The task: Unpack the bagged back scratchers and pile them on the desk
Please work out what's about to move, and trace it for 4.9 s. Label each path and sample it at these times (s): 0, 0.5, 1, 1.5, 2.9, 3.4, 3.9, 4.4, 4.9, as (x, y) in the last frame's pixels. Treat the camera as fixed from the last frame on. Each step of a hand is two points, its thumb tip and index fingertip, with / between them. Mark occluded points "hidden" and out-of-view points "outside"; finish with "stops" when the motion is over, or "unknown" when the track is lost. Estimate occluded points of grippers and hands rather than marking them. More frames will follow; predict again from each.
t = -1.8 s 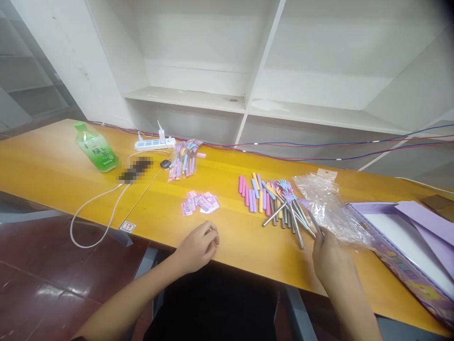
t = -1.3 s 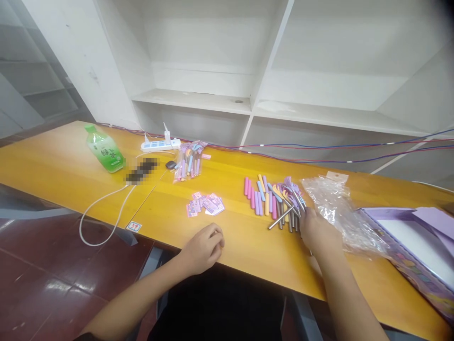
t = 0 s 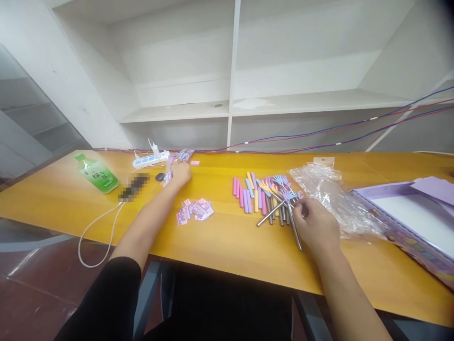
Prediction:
purple-claw metal back scratcher: (303, 203) (305, 204) (315, 227) stops
purple-claw metal back scratcher: (180, 167) (198, 180) (211, 286) (200, 291) (196, 284) (198, 284) (198, 284) (201, 281) (199, 281)
clear plastic bag: (181, 165) (201, 174) (213, 284) (202, 284) (203, 277) (205, 277) (205, 276) (207, 276) (206, 272)
pink label card: hidden (215, 150) (239, 239) (221, 245) (225, 249) (226, 249) (227, 250) (229, 253) (212, 210)
purple handle grip: hidden (186, 201) (192, 317) (180, 321) (176, 305) (177, 304) (177, 305) (177, 302) (178, 306)
left hand: (189, 172)/(184, 166) (196, 187)/(197, 192) (218, 257)/(232, 287) (223, 257)/(228, 256) (221, 259)/(229, 263) (222, 259)/(228, 264) (224, 262)/(229, 265) (226, 264)/(233, 263) (219, 257)/(226, 258)
right hand: (298, 206)/(295, 208) (291, 206)/(288, 204) (236, 241)/(233, 232) (231, 247)/(229, 242) (241, 240)/(236, 242) (249, 243)/(242, 242) (239, 244)/(233, 243) (236, 243)/(236, 251) (222, 207)/(224, 206)

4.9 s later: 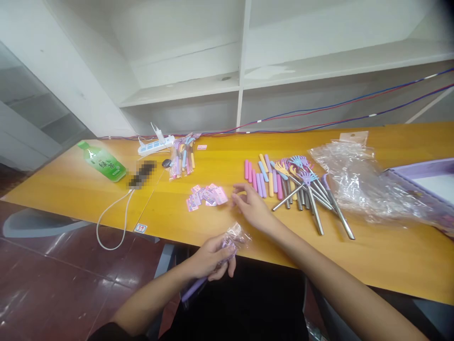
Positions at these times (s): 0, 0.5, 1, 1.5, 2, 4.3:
purple-claw metal back scratcher: (213, 265) (212, 219) (224, 218) (219, 216) (217, 215) (261, 218)
clear plastic bag: (219, 257) (209, 214) (220, 215) (215, 213) (215, 215) (368, 157)
purple handle grip: (194, 289) (226, 244) (236, 243) (231, 235) (234, 235) (248, 239)
left hand: (233, 243)/(240, 243) (196, 185)/(201, 194) (211, 190)/(214, 187) (203, 186)/(206, 184) (197, 181)/(200, 182) (251, 243)/(257, 248)
right hand: (234, 193)/(235, 192) (235, 264)/(235, 253) (242, 251)/(239, 241) (246, 253)/(245, 250) (245, 248)/(250, 251) (378, 128)/(365, 139)

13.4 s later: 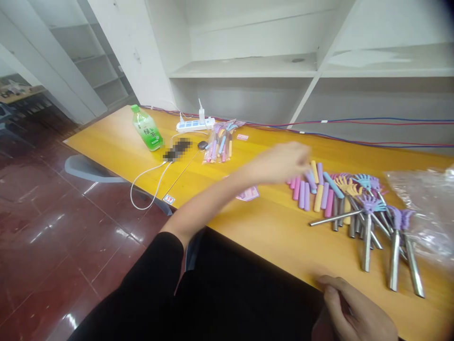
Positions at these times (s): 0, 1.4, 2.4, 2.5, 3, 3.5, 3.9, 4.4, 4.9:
blue-claw metal back scratcher: hidden (270, 237) (247, 262) (246, 262) (249, 259) (244, 256) (234, 235) (226, 217) (227, 218)
clear plastic bag: hidden (281, 234) (252, 258) (252, 258) (255, 256) (256, 249) (233, 238) (224, 213) (225, 215)
pink label card: hidden (324, 226) (286, 237) (288, 241) (291, 242) (275, 185) (252, 185) hidden hidden
blue handle grip: hidden (253, 242) (220, 275) (219, 276) (219, 270) (218, 271) (226, 268) (234, 245) (235, 243)
left hand: (279, 156)/(274, 157) (268, 256)/(259, 246) (277, 255)/(282, 245) (276, 255)/(282, 247) (275, 257)/(283, 248) (267, 245)/(277, 241) (244, 207)/(247, 214) (224, 188)/(224, 195) (226, 190)/(225, 195)
right hand: (326, 287)/(319, 281) (311, 223)/(296, 221) (293, 241)/(290, 243) (301, 240)/(303, 243) (304, 239)/(294, 241) (282, 179)/(279, 186) (284, 202)/(277, 214) (241, 269)/(238, 256) (243, 258)/(241, 252)

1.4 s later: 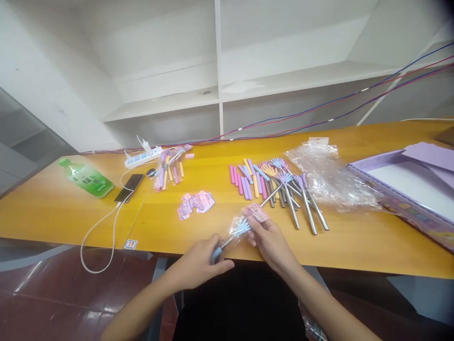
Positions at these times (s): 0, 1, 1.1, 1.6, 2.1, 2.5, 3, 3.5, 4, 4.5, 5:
blue-claw metal back scratcher: (228, 241) (217, 276) (217, 277) (218, 272) (213, 272) (199, 255) (186, 241) (189, 241) (230, 219) (261, 233) (265, 233)
clear plastic bag: (235, 234) (220, 270) (221, 270) (222, 266) (221, 259) (199, 259) (184, 237) (186, 239) (230, 222) (267, 226) (274, 226)
pink label card: (257, 213) (238, 236) (241, 238) (241, 238) (221, 192) (201, 201) hidden hidden hidden hidden hidden
blue handle grip: (216, 253) (195, 306) (195, 307) (194, 301) (192, 303) (198, 295) (200, 266) (201, 264) (225, 248) (237, 252) (239, 253)
left hand: (231, 260)/(225, 253) (235, 256)/(242, 243) (235, 256)/(242, 244) (234, 258)/(243, 245) (226, 250)/(236, 241) (200, 224)/(206, 229) (176, 214)/(178, 220) (178, 215)/(181, 220) (223, 246)/(234, 245) (226, 254)/(231, 245) (226, 256)/(233, 247)
right hand: (247, 215)/(244, 217) (245, 236)/(245, 238) (251, 231)/(254, 234) (250, 230)/(247, 235) (224, 186)/(225, 192) (228, 205)/(230, 217) (213, 288)/(209, 274) (213, 275)/(213, 269) (233, 247)/(239, 235) (249, 235)/(250, 237) (251, 235)/(251, 239)

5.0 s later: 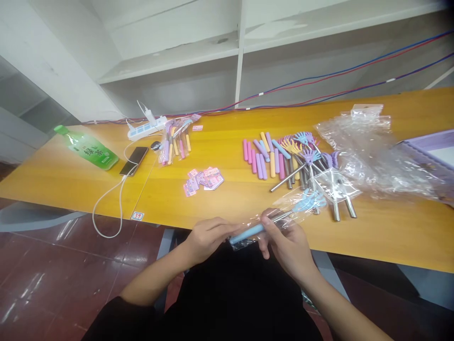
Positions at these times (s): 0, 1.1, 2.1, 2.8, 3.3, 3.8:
blue-claw metal back scratcher: (279, 217) (282, 218) (267, 200) (265, 216) (272, 200) (275, 211)
clear plastic bag: (291, 210) (296, 217) (282, 194) (390, 87) hidden hidden
blue handle grip: (246, 234) (246, 222) (237, 210) (230, 214) (239, 211) (249, 220)
left hand: (231, 235)/(240, 228) (230, 225)/(227, 218) (223, 216)/(223, 205) (215, 211)/(223, 212) (224, 217)/(229, 211) (244, 224)/(244, 227)
right hand: (262, 218)/(261, 221) (266, 212)/(263, 216) (318, 172)/(297, 172) (428, 51)/(425, 68) (260, 207)/(273, 221) (252, 203)/(266, 227)

